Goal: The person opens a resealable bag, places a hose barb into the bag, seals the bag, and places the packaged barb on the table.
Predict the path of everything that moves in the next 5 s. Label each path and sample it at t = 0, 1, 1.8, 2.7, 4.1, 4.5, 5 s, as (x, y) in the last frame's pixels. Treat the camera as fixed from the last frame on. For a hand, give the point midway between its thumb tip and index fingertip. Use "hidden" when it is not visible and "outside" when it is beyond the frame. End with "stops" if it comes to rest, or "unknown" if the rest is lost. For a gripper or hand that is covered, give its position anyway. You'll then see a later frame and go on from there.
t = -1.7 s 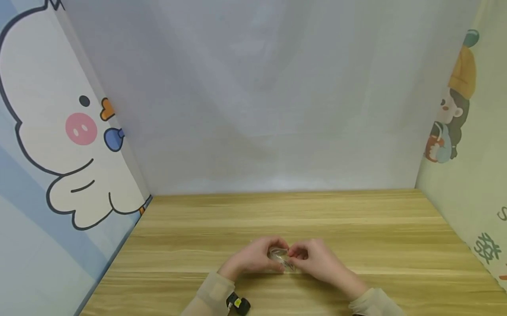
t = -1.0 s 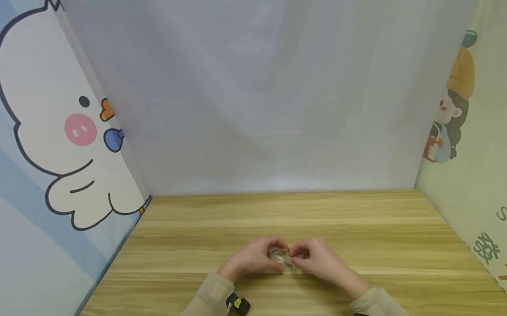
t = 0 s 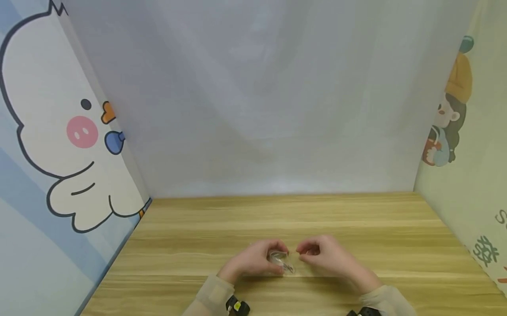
right hand: (293, 249) (317, 246) (318, 250) (318, 252) (320, 254) (318, 251) (310, 251)

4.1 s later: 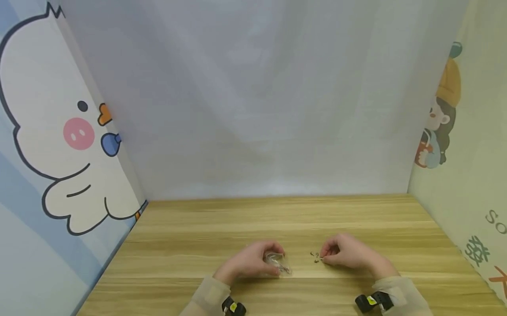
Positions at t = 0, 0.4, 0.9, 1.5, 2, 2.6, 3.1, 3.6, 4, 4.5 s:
small metal hose barb: (322, 259) (319, 256) (312, 256) (300, 260) (293, 261) (285, 263) (284, 262) (284, 261) hidden hidden
right hand: (315, 254) (313, 251) (306, 252) (295, 255) (288, 257) (282, 258) (280, 258) (280, 256) (282, 255) (294, 252)

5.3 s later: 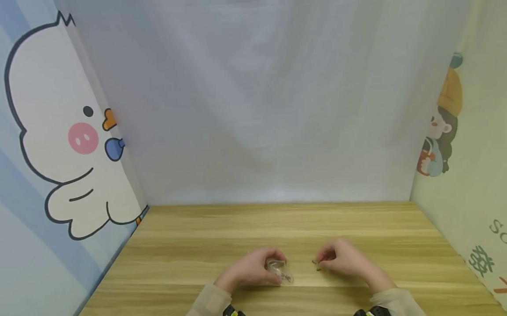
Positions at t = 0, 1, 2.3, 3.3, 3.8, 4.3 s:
small metal hose barb: (318, 269) (319, 271) (319, 272) (318, 272) (309, 272) (295, 272)
right hand: (311, 259) (312, 266) (312, 267) (312, 267) (304, 266) (291, 267)

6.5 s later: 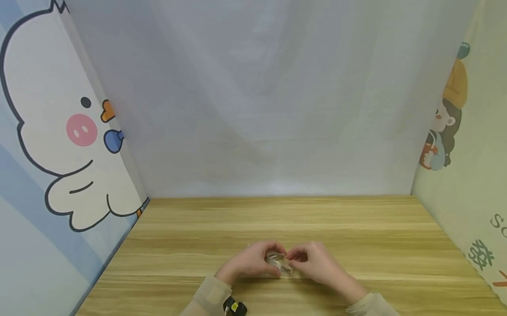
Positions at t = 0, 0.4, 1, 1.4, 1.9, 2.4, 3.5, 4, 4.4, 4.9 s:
right hand: (282, 255) (288, 252) (303, 238) (307, 243) (311, 249) (311, 251) stops

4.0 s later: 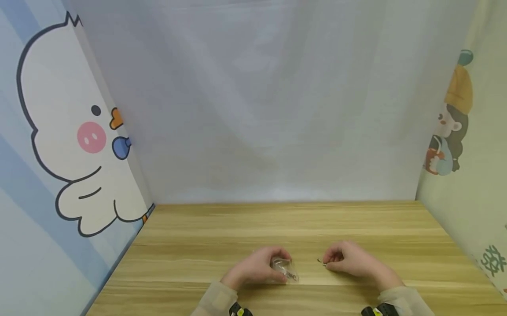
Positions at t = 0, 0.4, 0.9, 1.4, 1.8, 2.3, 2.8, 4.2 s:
small metal hose barb: (325, 264) (325, 264) (324, 265) (323, 264) (324, 264) (324, 263) (310, 264) (292, 265)
right hand: (317, 259) (318, 259) (317, 259) (317, 258) (318, 260) (317, 259) (305, 260) (288, 260)

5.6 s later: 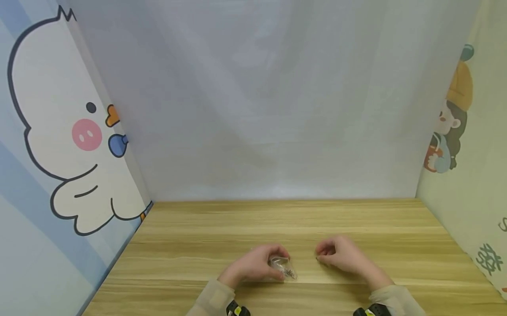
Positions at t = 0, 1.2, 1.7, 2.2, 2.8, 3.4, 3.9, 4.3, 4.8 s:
small metal hose barb: (318, 257) (317, 259) (317, 259) (317, 259) (317, 259) (312, 258) (296, 265) (290, 265) (289, 265)
right hand: (310, 252) (310, 256) (310, 256) (310, 255) (309, 254) (305, 254) (291, 260) (285, 260) (285, 261)

